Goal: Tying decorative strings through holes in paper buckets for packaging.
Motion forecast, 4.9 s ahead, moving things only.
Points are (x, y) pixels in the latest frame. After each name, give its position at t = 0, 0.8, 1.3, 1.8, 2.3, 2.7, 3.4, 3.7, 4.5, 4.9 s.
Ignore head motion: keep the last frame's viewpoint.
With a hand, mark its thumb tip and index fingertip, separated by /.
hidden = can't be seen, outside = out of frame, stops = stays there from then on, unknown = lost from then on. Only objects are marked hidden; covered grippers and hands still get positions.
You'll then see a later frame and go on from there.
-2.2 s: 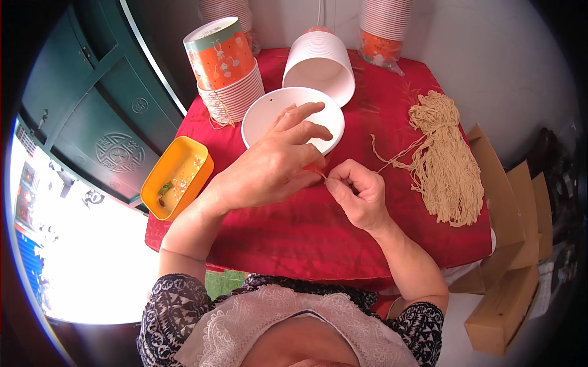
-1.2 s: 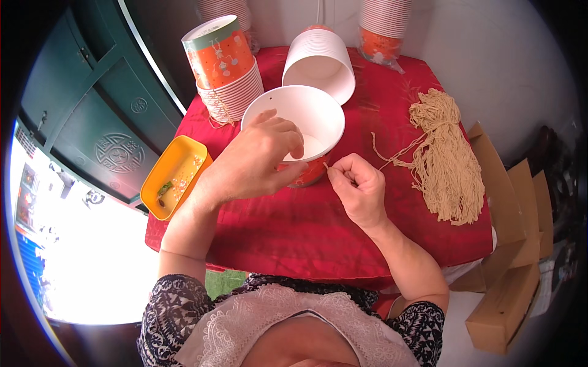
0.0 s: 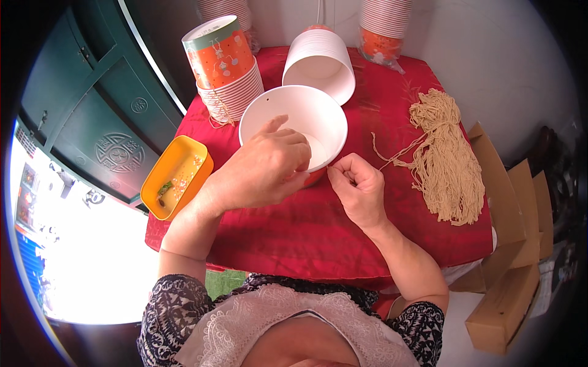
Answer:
orange patterned paper bucket: (294, 131) (292, 133) (285, 135) (270, 143) (267, 133) (269, 134) (273, 132) stops
single beige string: (334, 173) (347, 197) (349, 184) (351, 189) (349, 185) (349, 187) (351, 178) (341, 184) (307, 233) (303, 233)
left hand: (297, 174)/(293, 173) (316, 192)/(316, 189) (310, 174)/(311, 167) (307, 179)/(302, 176) (293, 170)/(293, 171) (302, 158)/(305, 165) (314, 172)/(311, 172) (311, 167)/(310, 166) stops
right hand: (331, 169)/(336, 178) (341, 163)/(345, 180) (326, 167)/(332, 184) (315, 173)/(320, 186) (308, 160)/(310, 165) (311, 168)/(322, 178) (318, 157)/(316, 164) (301, 179)/(302, 179) (318, 166)/(317, 159) (314, 163)/(317, 162)

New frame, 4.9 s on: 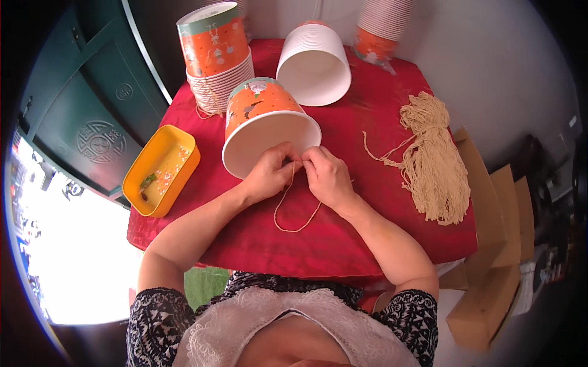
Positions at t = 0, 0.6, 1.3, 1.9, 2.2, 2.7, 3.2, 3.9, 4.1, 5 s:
left hand: (299, 164)/(297, 165) (296, 159)/(294, 161) (295, 166)/(296, 161) (289, 162)/(289, 156) (292, 160)/(290, 156) (294, 164)/(289, 160) (293, 165)/(290, 161) (291, 163)/(288, 161) (288, 162)/(287, 160) (282, 156)/(280, 155)
right hand: (305, 159)/(308, 159) (303, 164)/(307, 165) (307, 155)/(306, 153) (307, 154)/(303, 147) (307, 154)/(304, 147) (304, 160)/(298, 152) (305, 162)/(299, 150) (303, 164)/(305, 161) (303, 166)/(307, 164) (305, 173)/(310, 177)

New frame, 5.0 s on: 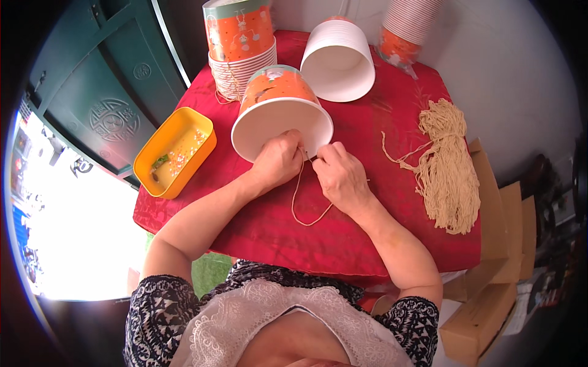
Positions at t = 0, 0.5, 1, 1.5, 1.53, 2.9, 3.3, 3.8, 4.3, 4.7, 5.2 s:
orange patterned paper bucket: (280, 110) (295, 107) (296, 108) (300, 107) (300, 107) (292, 106) (289, 106) (290, 105) (288, 106) (291, 104) (292, 105)
single beige string: (306, 224) (307, 225) (308, 222) (308, 222) (308, 222) (320, 207) stops
left hand: (299, 148)/(298, 147) (310, 159)/(308, 161) (312, 155)/(310, 155) (310, 161)/(309, 156) (310, 162)/(309, 156) (314, 147)/(312, 152) (311, 145)/(311, 150) (310, 144)/(314, 149) (307, 153)/(308, 151) (308, 155)/(309, 153) (308, 156)/(308, 156)
right hand: (322, 167)/(326, 172) (324, 163)/(322, 162) (323, 161)/(323, 160) (324, 161)/(323, 159) (324, 161)/(323, 159) (320, 156)/(325, 146) (317, 154)/(321, 151) (318, 150)/(320, 151) (318, 149)/(321, 150) (320, 149)/(324, 149) (320, 153)/(321, 154)

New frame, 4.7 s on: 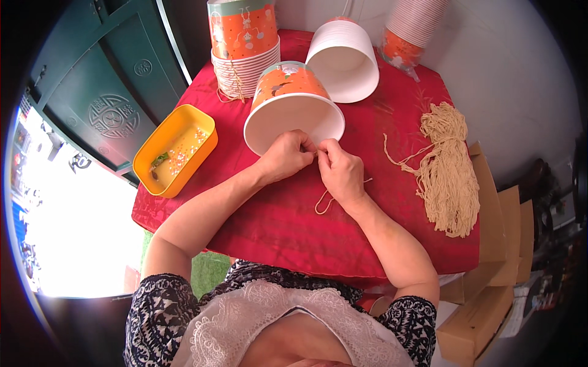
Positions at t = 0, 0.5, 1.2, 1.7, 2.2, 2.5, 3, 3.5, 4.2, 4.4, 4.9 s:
right hand: (321, 150)/(325, 150) (321, 154)/(322, 155) (319, 153)/(320, 156) (319, 154)/(322, 156) (320, 154)/(324, 152) (318, 155)/(323, 154) (318, 156)/(321, 157) (320, 153)/(320, 153) (320, 152)/(321, 152) (319, 155)/(321, 154) (325, 163)/(320, 158)

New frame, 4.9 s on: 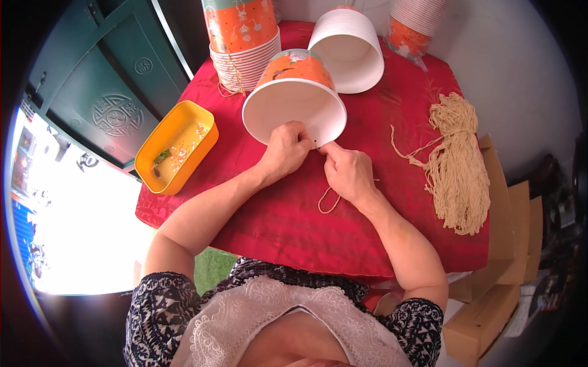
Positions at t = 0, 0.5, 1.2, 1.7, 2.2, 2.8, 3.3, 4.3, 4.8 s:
orange patterned paper bucket: (295, 94) (297, 94) (297, 95) (304, 96) (318, 114) (322, 163) (287, 124) (301, 151) (301, 151)
single beige string: (326, 204) (326, 203) (332, 196) (332, 195) (342, 177) (368, 221) (357, 191) (356, 186) (330, 196)
left hand: (307, 141)/(306, 143) (304, 140)/(301, 141) (302, 147)/(298, 145) (261, 101)/(255, 75) (304, 186)/(312, 149) (326, 145)/(350, 136) (284, 180)/(281, 175) (312, 223)/(308, 227) (300, 233)/(293, 227)
right hand: (331, 156)/(325, 151) (329, 157)/(326, 156) (337, 138)/(339, 145) (330, 158)/(331, 165) (331, 176)/(327, 189) (367, 259)/(359, 258) (379, 235)/(363, 241) (372, 198)/(360, 202) (309, 231)/(311, 223)

